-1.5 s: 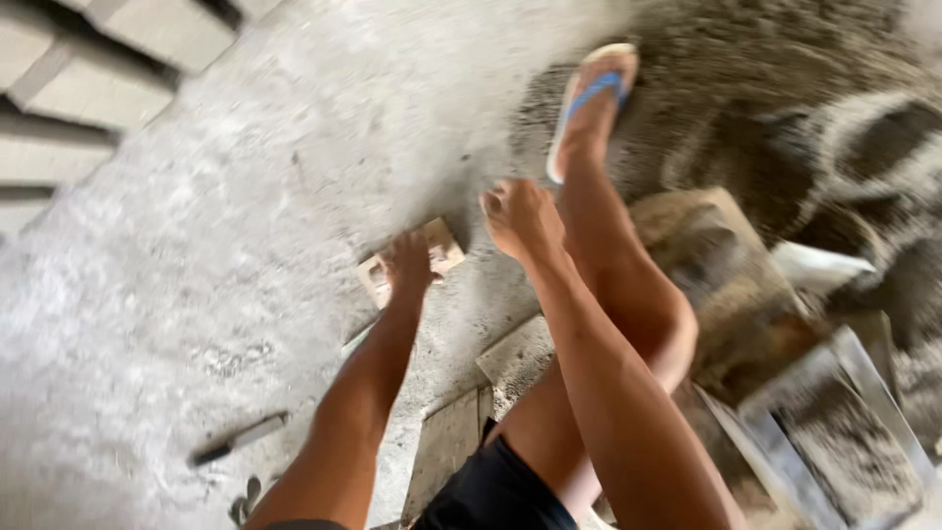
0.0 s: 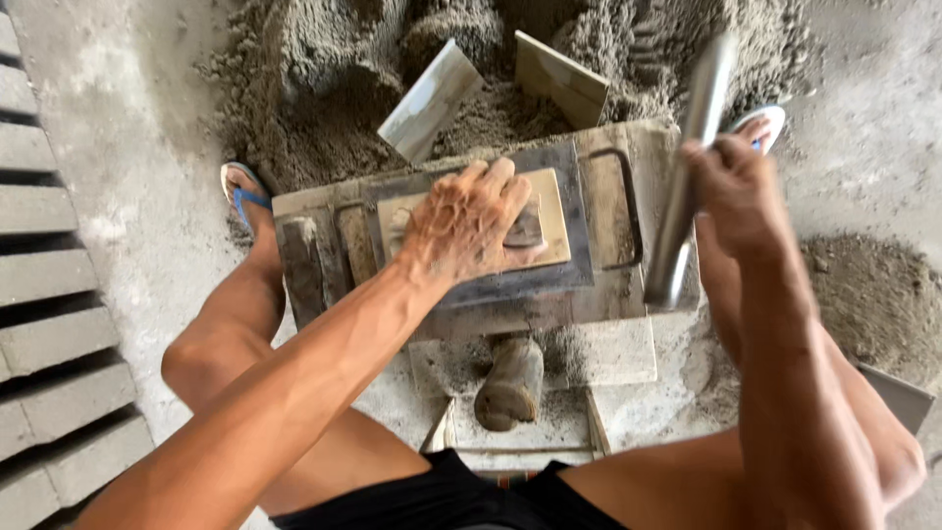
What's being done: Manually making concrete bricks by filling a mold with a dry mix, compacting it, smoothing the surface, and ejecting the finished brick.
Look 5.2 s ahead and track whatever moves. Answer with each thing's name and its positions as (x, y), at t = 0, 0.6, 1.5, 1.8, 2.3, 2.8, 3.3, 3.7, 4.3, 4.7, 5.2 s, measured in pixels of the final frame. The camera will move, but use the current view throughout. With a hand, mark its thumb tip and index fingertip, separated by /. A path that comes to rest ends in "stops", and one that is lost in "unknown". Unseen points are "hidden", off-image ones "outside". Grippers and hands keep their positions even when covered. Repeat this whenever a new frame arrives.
wooden press block with handle: (474, 224) (461, 234) (451, 246) (462, 224) (451, 236) (366, 242) (98, 422) (279, 418) hidden hidden hidden
steel pipe: (689, 174) (532, 297) (520, 341) (507, 298) (619, 223) (595, 209) stops
flat metal scoop: (895, 400) (895, 400) (895, 400) (895, 400) (895, 400) (895, 400) (895, 400) (895, 400) (895, 400) (895, 400) outside
left hand: (543, 262)/(506, 211) (444, 290)/(416, 197) (431, 293)/(410, 204) (435, 290)/(413, 199) (498, 280)/(473, 224) (424, 271)/(394, 231) (136, 402)/(100, 389) (301, 393)/(260, 393) (455, 233)/(451, 183) (617, 252)/(606, 189) (901, 380)/(877, 352)
right hand: (673, 151)/(674, 181) (481, 247)/(495, 281) (474, 275)/(486, 325) (483, 277)/(500, 281) (591, 224)/(616, 248) (447, 248)/(418, 221) (123, 412)/(84, 393) (268, 408)/(248, 383) (531, 253)/(552, 212) (746, 279)/(740, 242) (845, 387)/(849, 394)

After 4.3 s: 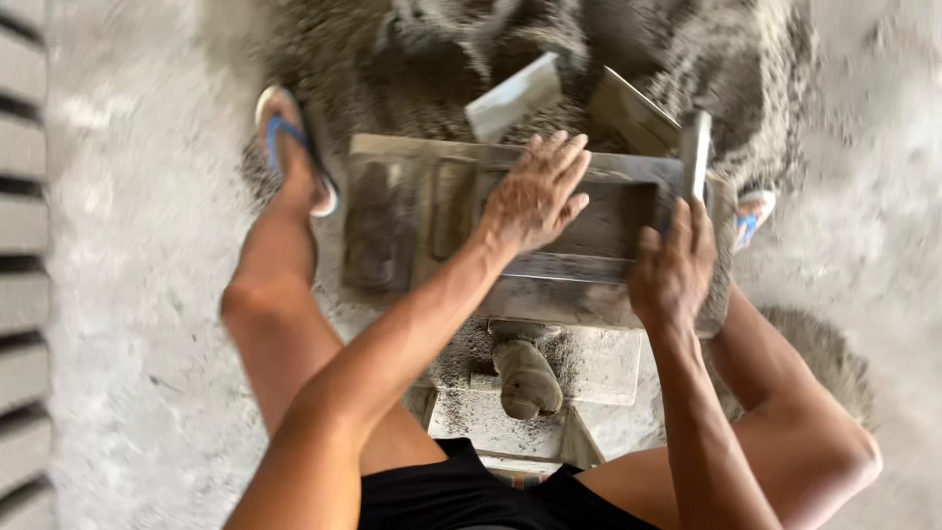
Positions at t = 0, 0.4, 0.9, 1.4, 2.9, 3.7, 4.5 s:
left hand: (591, 202)/(589, 162) (718, 254)/(731, 199) (857, 425)/(838, 403) (804, 171)/(792, 151) (480, 58)/(485, 67) (515, 179)/(515, 145) (920, 360)/outside
right hand: (649, 237)/(682, 205) (799, 304)/(796, 275) (789, 440)/(790, 447) outside (577, 110)/(570, 113) (731, 190)/(743, 186) outside

